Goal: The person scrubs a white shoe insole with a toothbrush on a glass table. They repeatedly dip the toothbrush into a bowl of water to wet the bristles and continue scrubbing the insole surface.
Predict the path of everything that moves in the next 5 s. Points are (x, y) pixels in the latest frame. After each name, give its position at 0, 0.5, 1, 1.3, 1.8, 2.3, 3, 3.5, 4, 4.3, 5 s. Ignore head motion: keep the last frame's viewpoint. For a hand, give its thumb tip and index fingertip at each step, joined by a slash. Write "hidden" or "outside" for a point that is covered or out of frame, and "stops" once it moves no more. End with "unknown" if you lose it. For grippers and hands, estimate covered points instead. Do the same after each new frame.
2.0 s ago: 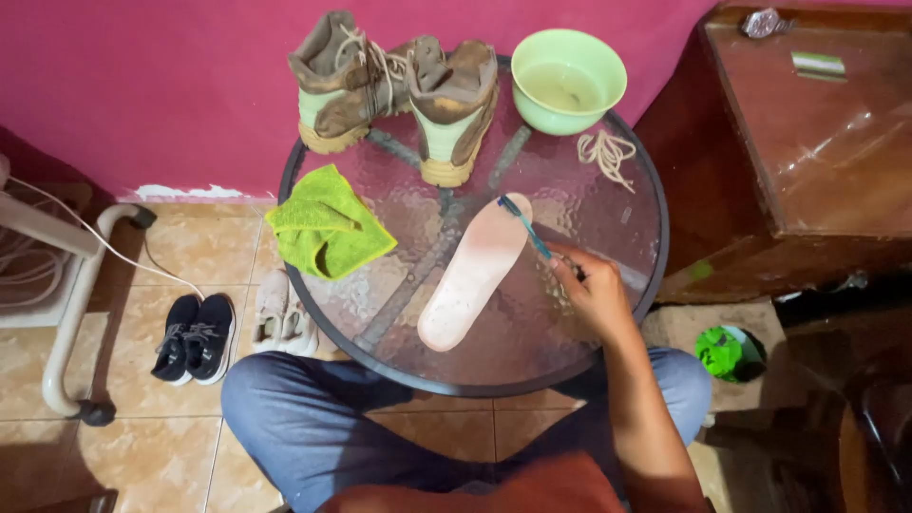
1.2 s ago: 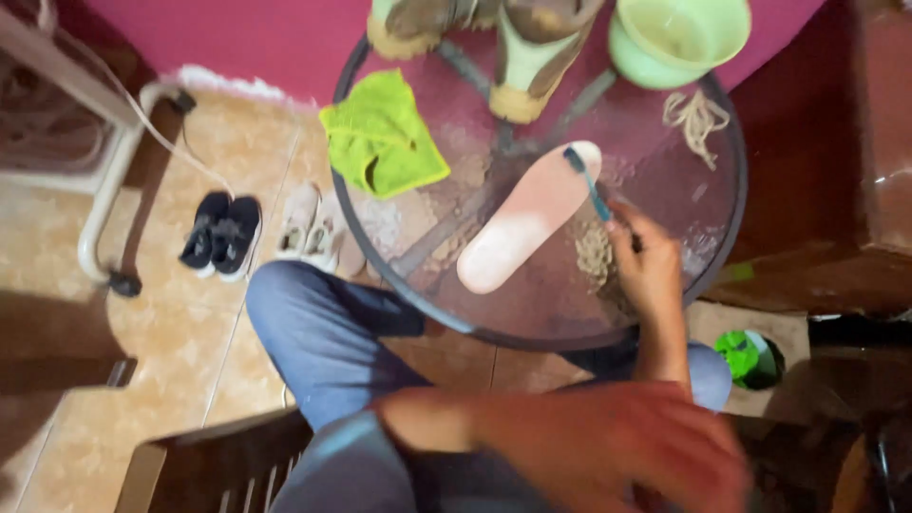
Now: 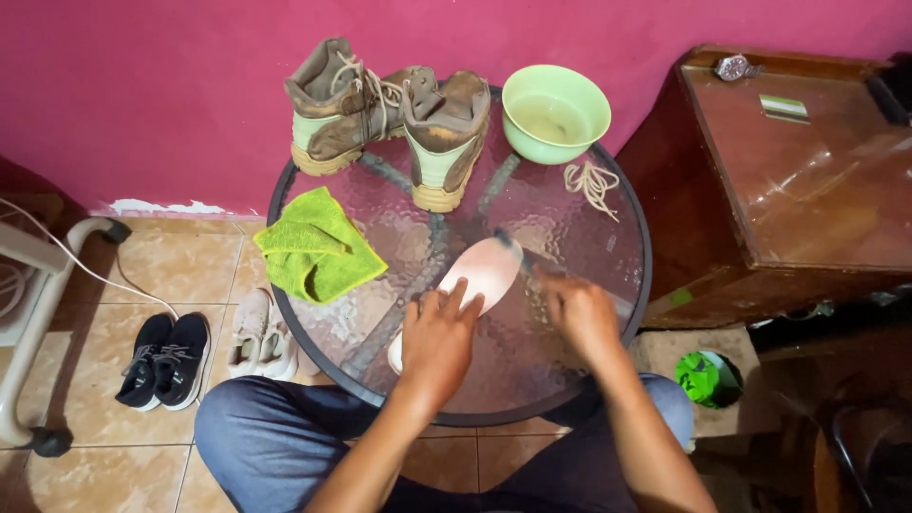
blue toothbrush: (536, 266) (533, 270) (531, 268) (548, 280) (538, 272) (547, 281) (542, 298) (534, 309) (529, 332) (543, 320) (532, 321)
left hand: (478, 327)/(479, 300) (514, 349)/(492, 296) (517, 351)/(496, 298) (519, 350)/(499, 299) (520, 351)/(501, 300) (519, 350)/(500, 299) (520, 350)/(499, 301) (469, 318)/(487, 310) (469, 315)/(478, 312) (471, 316)/(475, 312) (485, 326)/(482, 304)
right hand: (543, 309)/(541, 314) (537, 301)/(541, 312) (531, 296)/(531, 295) (547, 308)/(548, 312) (538, 310)/(542, 319) (551, 317)/(560, 331) (557, 322)/(552, 321) (549, 328)/(549, 329) (553, 351)/(550, 353) (558, 344)/(555, 341) (550, 341)/(556, 357)

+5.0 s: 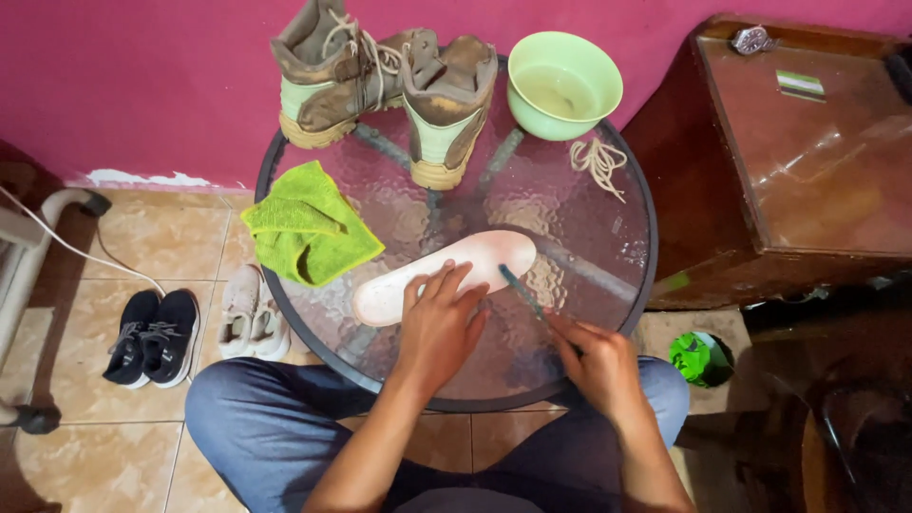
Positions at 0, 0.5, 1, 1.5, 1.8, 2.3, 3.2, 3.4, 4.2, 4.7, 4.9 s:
blue toothbrush: (536, 306) (521, 300) (538, 289) (558, 291) (555, 305) (549, 305) (567, 290) (561, 304) (524, 299) (511, 316) (518, 304)
left hand: (487, 312)/(484, 289) (487, 313)/(486, 289) (485, 313)/(486, 289) (489, 315)/(485, 289) (488, 314)/(485, 288) (489, 316)/(486, 289) (483, 309)/(466, 277) (485, 310)/(469, 278) (484, 311)/(468, 282) (477, 307)/(451, 251) (477, 305)/(451, 250)
right hand: (554, 328)/(559, 343) (542, 329)/(547, 340) (551, 320)/(542, 308) (569, 328)/(566, 337) (565, 335)/(561, 336) (558, 335)/(556, 336) (580, 322)/(578, 313) (570, 326)/(561, 311) (547, 324)/(545, 326) (537, 335)/(539, 337) (530, 336)/(532, 336)

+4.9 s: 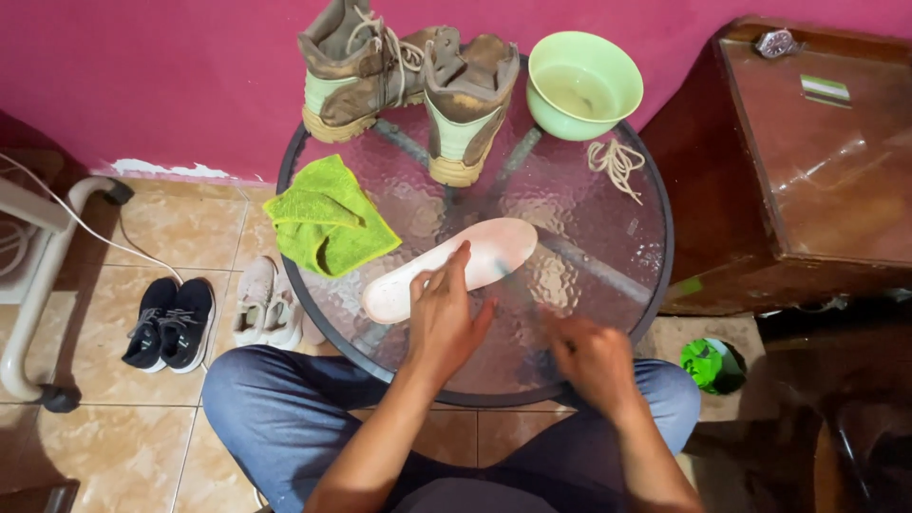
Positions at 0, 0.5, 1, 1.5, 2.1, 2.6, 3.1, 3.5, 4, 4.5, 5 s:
blue toothbrush: (533, 301) (551, 281) (559, 269) (558, 269) (551, 275) (510, 276) (501, 272) (537, 252) (517, 236) (534, 258) (528, 281)
left hand: (492, 300)/(469, 244) (491, 301)/(472, 248) (494, 300)/(481, 264) (496, 304)/(483, 274) (499, 309)/(486, 274) (501, 308)/(491, 274) (499, 309)/(489, 273) (498, 309)/(487, 274) stops
right hand: (543, 332)/(545, 333) (557, 319)/(559, 322) (562, 301)/(568, 318) (563, 304)/(566, 317) (565, 305)/(559, 294) (537, 305)/(538, 309) (515, 295)/(520, 303) (539, 284)/(536, 279) (525, 256)/(518, 245) (543, 282)/(536, 267) (545, 306)/(544, 307)

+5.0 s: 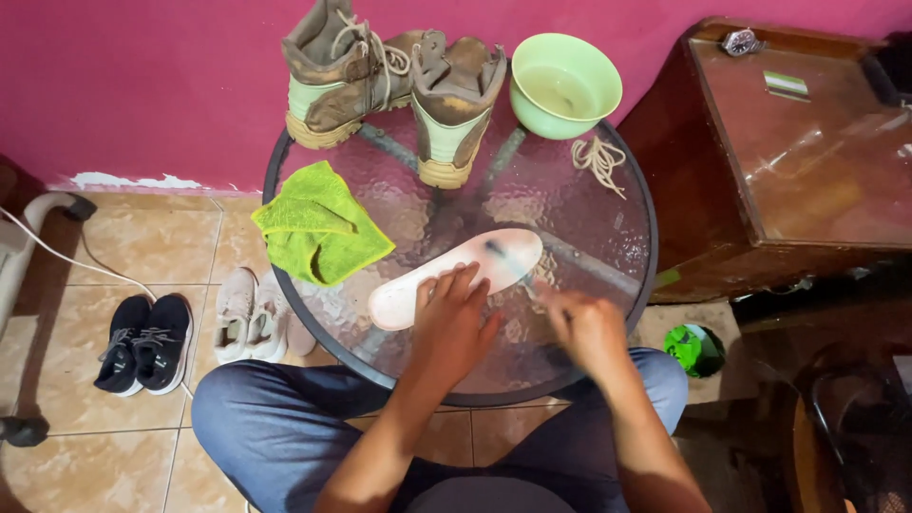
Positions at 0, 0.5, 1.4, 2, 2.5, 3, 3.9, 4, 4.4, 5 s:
blue toothbrush: (524, 279) (518, 279) (561, 268) (547, 286) (538, 271) (519, 269) (512, 284) (551, 265) (513, 286) (526, 268)
left hand: (500, 313)/(486, 281) (502, 316)/(489, 282) (515, 326)/(501, 280) (521, 328)/(509, 284) (521, 328)/(509, 284) (517, 331)/(507, 283) (507, 323)/(492, 293) (508, 322)/(496, 286) stops
right hand: (543, 303)/(541, 304) (538, 304)/(538, 308) (559, 300)/(562, 305) (555, 316)/(550, 311) (544, 302)/(541, 303) (530, 295)/(526, 291) (539, 311)/(541, 314) (553, 296)/(554, 298) (541, 312)/(537, 309) (538, 293)/(537, 294)

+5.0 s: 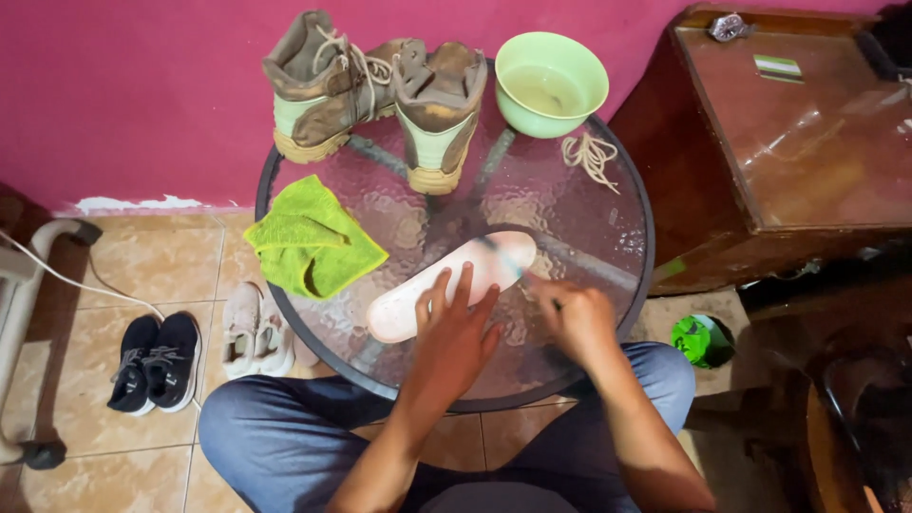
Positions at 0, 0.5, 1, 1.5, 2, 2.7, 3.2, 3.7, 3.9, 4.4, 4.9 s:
blue toothbrush: (519, 271) (533, 284) (538, 292) (572, 278) (540, 296) (557, 271) (533, 261) (536, 258) (530, 284) (534, 295) (544, 288)
right hand: (532, 295)/(531, 295) (552, 308)/(555, 315) (558, 314)/(562, 327) (582, 309)/(579, 286) (559, 322)/(551, 317) (561, 310)/(561, 317) (542, 305)/(549, 317) (543, 291)/(540, 289) (547, 305)/(547, 306) (559, 317)/(562, 332) (563, 307)/(568, 309)

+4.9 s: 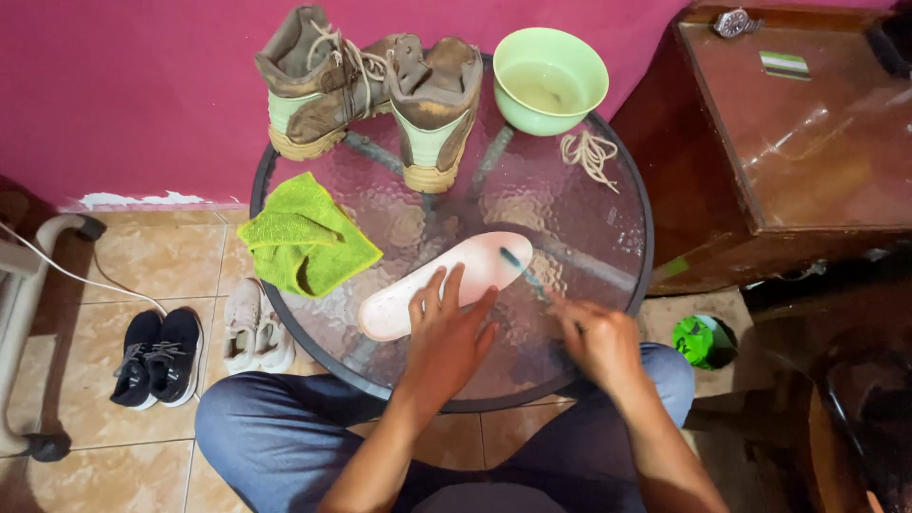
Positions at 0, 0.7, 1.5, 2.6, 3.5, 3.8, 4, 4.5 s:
blue toothbrush: (539, 286) (511, 277) (513, 272) (555, 285) (538, 305) (530, 319) (559, 298) (536, 310)
white shoe insole: (446, 284) (447, 284) (446, 283) (444, 283) (446, 285) (448, 284) (467, 278) (466, 285)
left hand: (494, 323)/(491, 290) (496, 325)/(494, 292) (496, 323)/(489, 290) (495, 324)/(494, 289) (495, 324)/(478, 295) (491, 331)/(476, 296) (463, 340)/(450, 306) (452, 332)/(448, 317)
right hand: (557, 306)/(562, 308) (532, 308)/(534, 313) (531, 297)/(536, 304) (566, 312)/(562, 308) (550, 337)/(547, 338) (548, 343)/(547, 345) (570, 332)/(562, 325) (556, 337)/(557, 337)

